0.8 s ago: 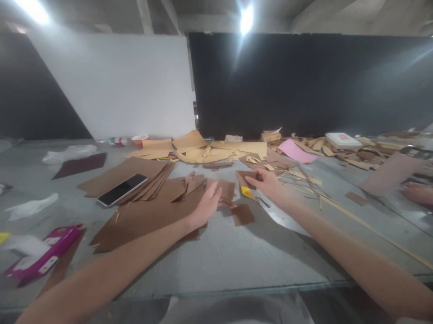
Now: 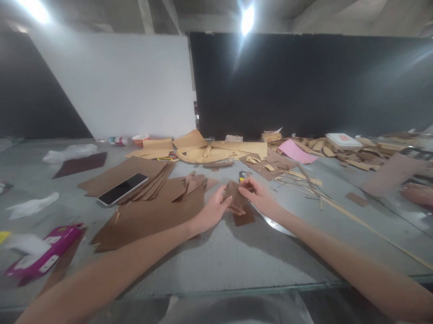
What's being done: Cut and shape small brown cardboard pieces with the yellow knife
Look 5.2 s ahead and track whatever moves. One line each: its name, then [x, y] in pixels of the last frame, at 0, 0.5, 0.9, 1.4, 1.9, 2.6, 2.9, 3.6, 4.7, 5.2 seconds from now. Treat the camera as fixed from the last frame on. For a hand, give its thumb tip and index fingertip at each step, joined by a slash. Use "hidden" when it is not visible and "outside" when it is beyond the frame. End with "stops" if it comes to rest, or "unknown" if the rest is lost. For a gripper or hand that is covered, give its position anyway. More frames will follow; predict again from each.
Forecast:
left hand: [237, 196]/[237, 191] [237, 198]/[241, 192] [233, 196]/[235, 194] [229, 185]/[234, 198] [234, 192]/[234, 192] [233, 192]/[233, 193] [234, 192]/[235, 193] [230, 189]/[231, 197] [224, 201]/[233, 204] [231, 199]/[231, 202]
right hand: [240, 188]/[242, 191] [240, 190]/[241, 195] [242, 191]/[243, 195] [247, 202]/[239, 203] [249, 193]/[240, 187] [238, 190]/[240, 198] [238, 189]/[241, 198] [238, 190]/[236, 193] [243, 188]/[239, 188] [245, 186]/[244, 180]

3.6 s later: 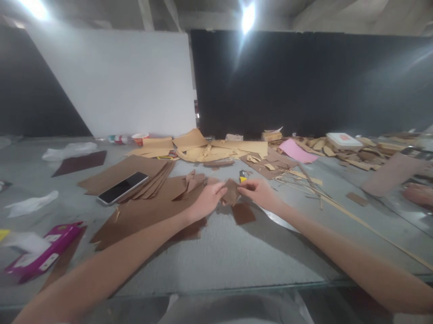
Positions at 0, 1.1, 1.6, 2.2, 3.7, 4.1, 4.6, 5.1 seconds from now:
yellow utility knife: [243, 179] [239, 179] [239, 180] [244, 193] stops
left hand: [230, 188]/[231, 196] [224, 200]/[233, 203] [231, 198]/[232, 201] [229, 199]/[232, 202] [229, 198]/[229, 203] stops
right hand: [238, 189]/[236, 192] [243, 187]/[239, 187] [246, 185]/[244, 179] [256, 202]/[243, 192] [250, 202]/[240, 191] [254, 202]/[240, 193] [253, 200]/[242, 188] [251, 199]/[240, 189]

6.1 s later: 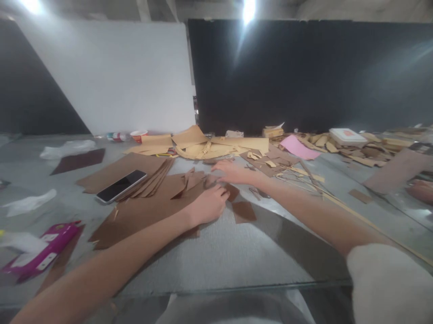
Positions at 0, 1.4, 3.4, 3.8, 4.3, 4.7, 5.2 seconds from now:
left hand: [224, 203]/[228, 200] [207, 192]/[221, 193] [214, 196]/[228, 199] [218, 198]/[229, 199] [229, 196]/[226, 189] [228, 195]/[226, 191] [228, 184]/[229, 189]
right hand: [219, 179]/[213, 174] [238, 195]/[237, 198] [244, 191]/[231, 177] [232, 193]/[239, 188] [232, 195]/[238, 190] [232, 197]/[234, 187] [230, 186]/[230, 185]

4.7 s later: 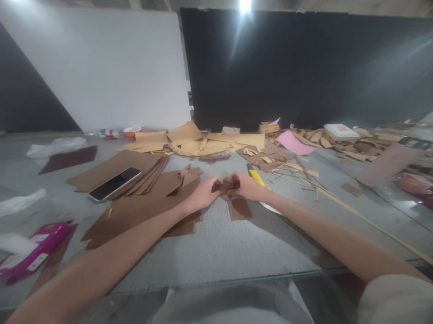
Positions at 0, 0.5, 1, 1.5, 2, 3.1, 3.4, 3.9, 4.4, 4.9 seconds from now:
small brown cardboard piece: [227, 184] [225, 184] [223, 181] [227, 180] [241, 174] [265, 167] [266, 168] hidden hidden hidden
small brown cardboard piece: hidden hidden hidden hidden hidden hidden [210, 180] [225, 179] [230, 187] [231, 183]
left hand: [224, 191]/[222, 187] [224, 180]/[225, 185] [223, 178]/[224, 179] [222, 179]/[222, 185] [206, 177]/[208, 179] [213, 183]/[219, 182] [210, 184]/[209, 183] [233, 183]/[228, 176] [233, 184]/[226, 185] [230, 183]/[226, 181]
right hand: [228, 193]/[230, 184] [226, 182]/[226, 181] [227, 177]/[227, 178] [228, 177]/[227, 176] [243, 171]/[244, 169] [270, 163]/[273, 168] [274, 169]/[276, 175] [243, 173]/[240, 171] [230, 187]/[240, 189] [236, 179]/[241, 189]

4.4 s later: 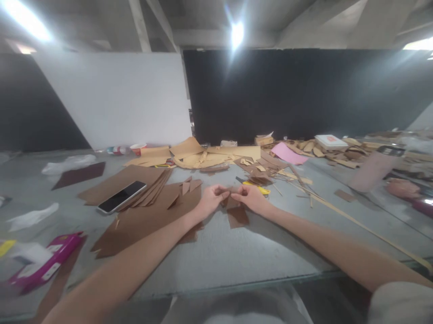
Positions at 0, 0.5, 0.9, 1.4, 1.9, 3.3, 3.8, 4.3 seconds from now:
small brown cardboard piece: [231, 196] [231, 192] [233, 191] [228, 187] [230, 193] stops
left hand: [233, 194]/[227, 195] [231, 193]/[227, 191] [227, 188]/[223, 183] [232, 193]/[227, 192] [233, 194]/[233, 200] stops
right hand: [231, 196]/[240, 198] [236, 189]/[242, 198] [236, 187]/[240, 194] [239, 201]/[229, 193] [235, 192]/[237, 194] [235, 191]/[236, 188] stops

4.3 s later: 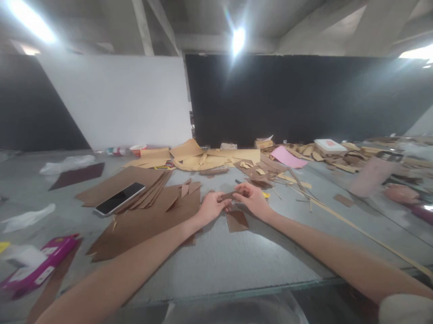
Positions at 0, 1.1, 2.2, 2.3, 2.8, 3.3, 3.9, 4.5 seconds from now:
left hand: [235, 200]/[232, 203] [233, 197]/[228, 206] [228, 199]/[228, 202] [225, 201]/[230, 191] [229, 210]/[234, 200] [228, 209]/[235, 201] stops
right hand: [233, 195]/[236, 191] [232, 196]/[236, 197] [236, 193]/[241, 200] [236, 194]/[241, 200] [234, 196]/[236, 192] [235, 198]/[235, 195] stops

